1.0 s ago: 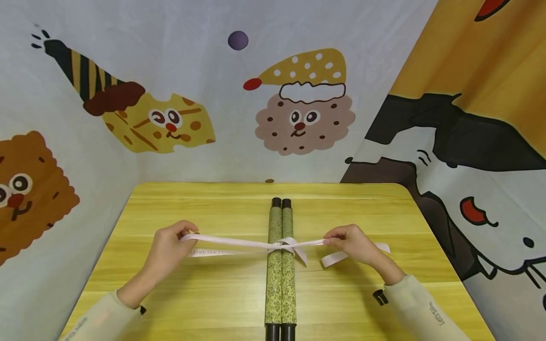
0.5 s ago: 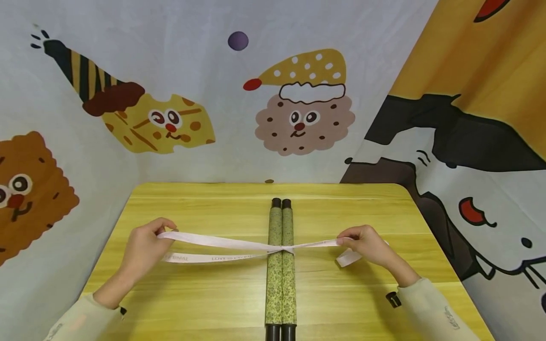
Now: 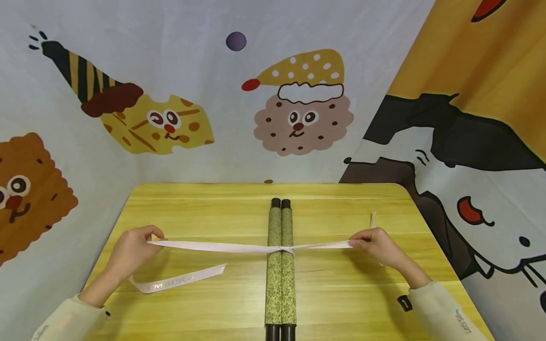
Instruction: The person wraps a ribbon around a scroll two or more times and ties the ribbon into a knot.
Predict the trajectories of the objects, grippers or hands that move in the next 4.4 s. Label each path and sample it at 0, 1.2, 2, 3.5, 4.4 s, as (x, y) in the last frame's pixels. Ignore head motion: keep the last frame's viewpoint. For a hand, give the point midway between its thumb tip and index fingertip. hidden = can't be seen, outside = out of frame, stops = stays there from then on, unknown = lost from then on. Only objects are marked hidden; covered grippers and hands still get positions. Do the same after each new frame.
left hand: (163, 245) (156, 264) (177, 251) (265, 262) (263, 243)
right hand: (351, 244) (350, 250) (350, 248) (299, 254) (301, 256)

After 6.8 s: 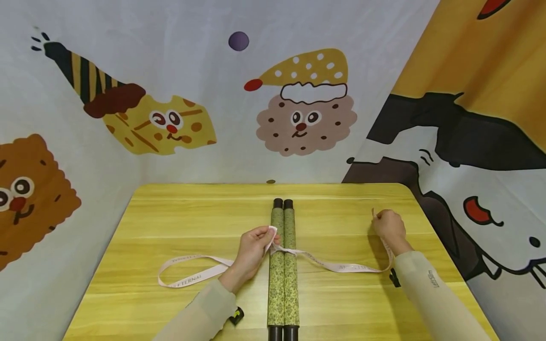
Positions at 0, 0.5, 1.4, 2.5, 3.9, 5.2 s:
left hand: (277, 232) (279, 233) (281, 233) (282, 231) (270, 231) (227, 270)
right hand: (378, 219) (358, 208) (284, 217) (279, 225) (280, 238) (282, 237)

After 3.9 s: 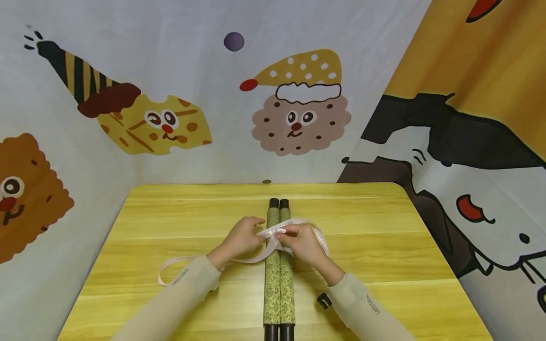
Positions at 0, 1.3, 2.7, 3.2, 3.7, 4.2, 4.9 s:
pale pink printed ribbon: (275, 243) (275, 243) (274, 244) (274, 246) (281, 255) (276, 252) (276, 246)
left hand: (266, 231) (223, 269) (302, 301) (314, 296) (279, 252) (282, 238) (278, 236)
right hand: (276, 237) (278, 236) (276, 236) (275, 237) (276, 239) (275, 237) (281, 268)

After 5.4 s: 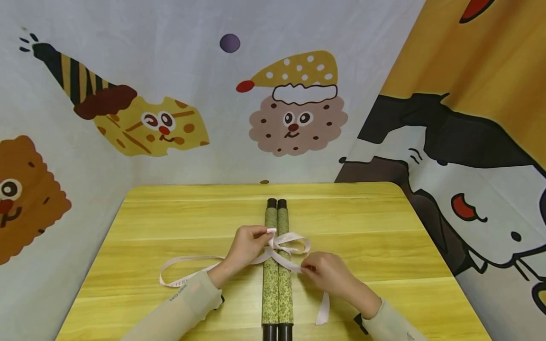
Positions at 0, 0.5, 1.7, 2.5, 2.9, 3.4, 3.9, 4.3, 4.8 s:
right hand: (303, 272) (329, 271) (363, 264) (350, 258) (293, 269) (289, 269) (293, 271) (300, 266) (296, 275)

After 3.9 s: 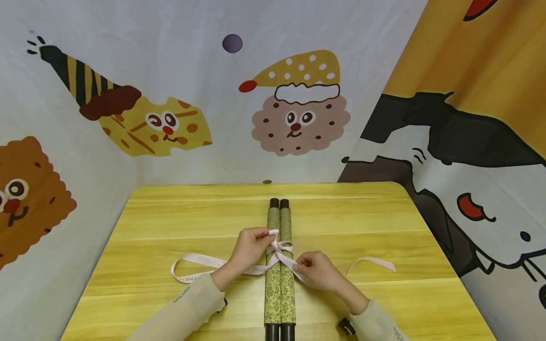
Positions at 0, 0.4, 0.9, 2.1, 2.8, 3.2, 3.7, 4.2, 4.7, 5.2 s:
left hand: (277, 238) (275, 238) (275, 237) (277, 239) (275, 241) (280, 237) (285, 243) (285, 249) stops
right hand: (295, 271) (302, 266) (299, 274) (286, 257) (293, 247) (292, 250) (293, 248) (292, 248) stops

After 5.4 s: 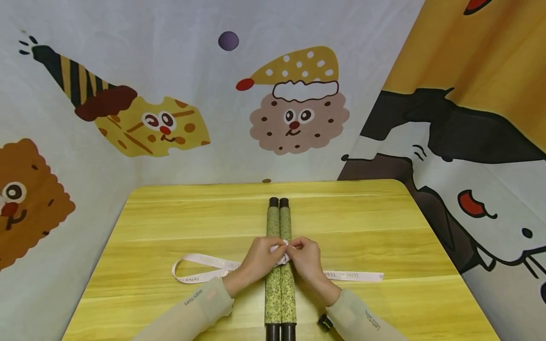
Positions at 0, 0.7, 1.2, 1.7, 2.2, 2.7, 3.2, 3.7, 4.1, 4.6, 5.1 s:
pale pink printed ribbon: (284, 255) (283, 254) (284, 254) (287, 254) (287, 254) (286, 250) (285, 246) (284, 244) stops
left hand: (289, 248) (288, 247) (288, 252) (287, 253) (287, 254) (286, 250) (274, 247) (261, 245) (252, 245) (246, 240) (242, 246)
right hand: (288, 249) (287, 249) (288, 248) (281, 238) (278, 244) (281, 237) (293, 227) (304, 225) (309, 226) (311, 229) (319, 233)

